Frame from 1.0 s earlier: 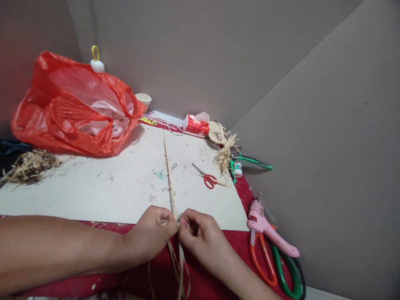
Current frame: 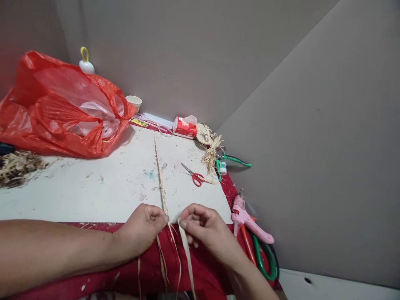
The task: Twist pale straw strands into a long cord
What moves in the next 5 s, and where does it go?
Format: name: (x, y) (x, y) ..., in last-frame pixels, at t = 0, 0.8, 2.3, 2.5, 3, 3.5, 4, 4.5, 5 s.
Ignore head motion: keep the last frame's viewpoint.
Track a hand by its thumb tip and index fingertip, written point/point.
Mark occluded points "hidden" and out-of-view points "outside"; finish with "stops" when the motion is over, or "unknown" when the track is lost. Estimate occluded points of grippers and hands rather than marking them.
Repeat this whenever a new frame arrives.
flat pale straw strand: (188, 257) (184, 256) (208, 268) (171, 258) (234, 211) (236, 239) (196, 268) (177, 235) (204, 277)
thin curved straw fiber: hidden hidden hidden hidden (209, 206) (195, 209) stops
right hand: (182, 221)/(185, 224) (171, 220)/(175, 227) (202, 238)/(208, 246) (176, 234)/(180, 239) (229, 191)/(235, 196) (226, 200)/(228, 200) (174, 223)/(177, 230) (172, 224)/(173, 231) (192, 238)/(194, 243)

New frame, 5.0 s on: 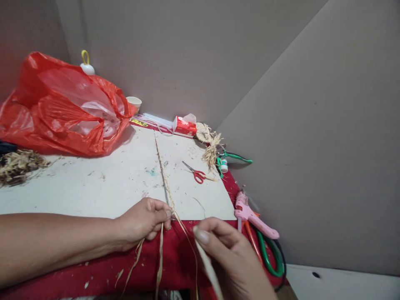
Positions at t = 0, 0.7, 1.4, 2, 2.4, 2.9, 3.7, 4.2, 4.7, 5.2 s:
flat pale straw strand: (210, 268) (213, 258) (179, 258) (167, 255) (152, 256) (149, 252) (149, 250) (150, 251) (148, 249) (139, 266)
right hand: (196, 229)/(198, 235) (201, 222)/(204, 227) (174, 214)/(177, 224) (171, 212)/(175, 220) (171, 211)/(175, 221) (171, 210)/(171, 220) (173, 209)/(172, 205) (171, 211)/(172, 228) (171, 208)/(170, 229) (170, 215)/(177, 229)

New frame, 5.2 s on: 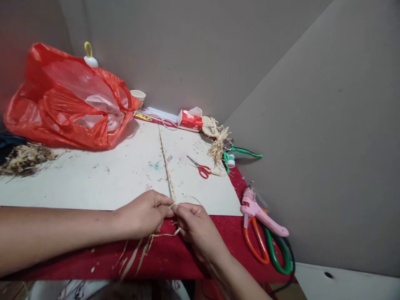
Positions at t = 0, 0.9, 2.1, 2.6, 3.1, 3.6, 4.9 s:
braided straw cord: (170, 182) (165, 183) (169, 180) (167, 180) (170, 183) (170, 183) (162, 183)
left hand: (173, 210)/(175, 224) (169, 208)/(170, 216) (176, 206)/(167, 209) (176, 207)/(167, 217) (179, 209)/(173, 221) (179, 210)/(179, 222) (160, 224)/(162, 235)
right hand: (173, 207)/(180, 222) (171, 211)/(172, 222) (174, 208)/(176, 223) (176, 210)/(181, 225) (172, 221)/(173, 233) (168, 234)/(170, 242) (161, 211)/(173, 234)

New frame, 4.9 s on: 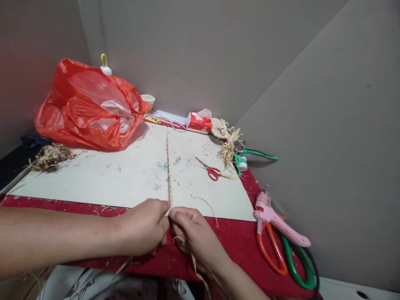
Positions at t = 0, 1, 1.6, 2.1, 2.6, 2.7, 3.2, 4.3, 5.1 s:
left hand: (168, 221)/(170, 232) (177, 211)/(171, 219) (175, 212)/(172, 219) (172, 213)/(167, 218) (179, 212)/(175, 221) (181, 212)/(176, 222) (180, 214)/(175, 218) (172, 225)/(176, 226) (175, 218)/(174, 218)
right hand: (169, 209)/(181, 231) (175, 209)/(175, 225) (174, 210)/(181, 229) (174, 216)/(174, 230) (175, 223)/(179, 239) (176, 225)/(177, 234) (193, 233)/(193, 245) (168, 214)/(175, 232) (172, 212)/(181, 226)

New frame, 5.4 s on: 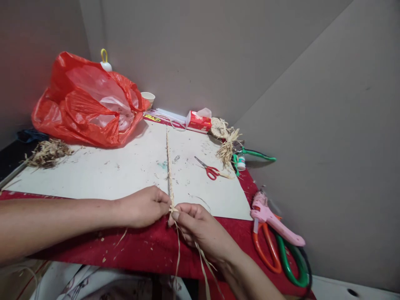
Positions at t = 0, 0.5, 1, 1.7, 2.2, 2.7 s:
left hand: (172, 211)/(171, 226) (180, 210)/(176, 222) (182, 209)/(172, 216) (180, 207)/(170, 213) unknown
right hand: (170, 210)/(172, 224) (175, 210)/(174, 224) (207, 205)/(200, 206) (243, 130)/(244, 131) (238, 123)/(240, 124) unknown

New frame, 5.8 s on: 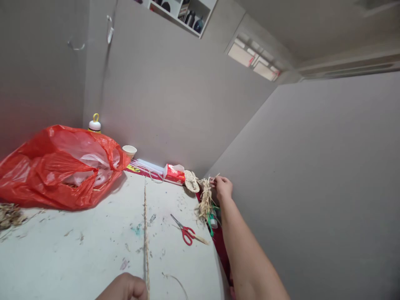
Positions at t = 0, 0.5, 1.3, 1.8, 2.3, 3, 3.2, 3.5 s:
braided straw cord: hidden hidden (146, 261) (146, 259) (149, 253) (145, 263) (147, 262) (150, 259)
flat pale straw strand: hidden hidden hidden hidden (210, 181) outside hidden hidden
right hand: (213, 175)/(214, 175) (226, 167)/(225, 168) (210, 182)/(212, 184) (216, 186)/(216, 185) (212, 172)/(213, 173) outside unknown

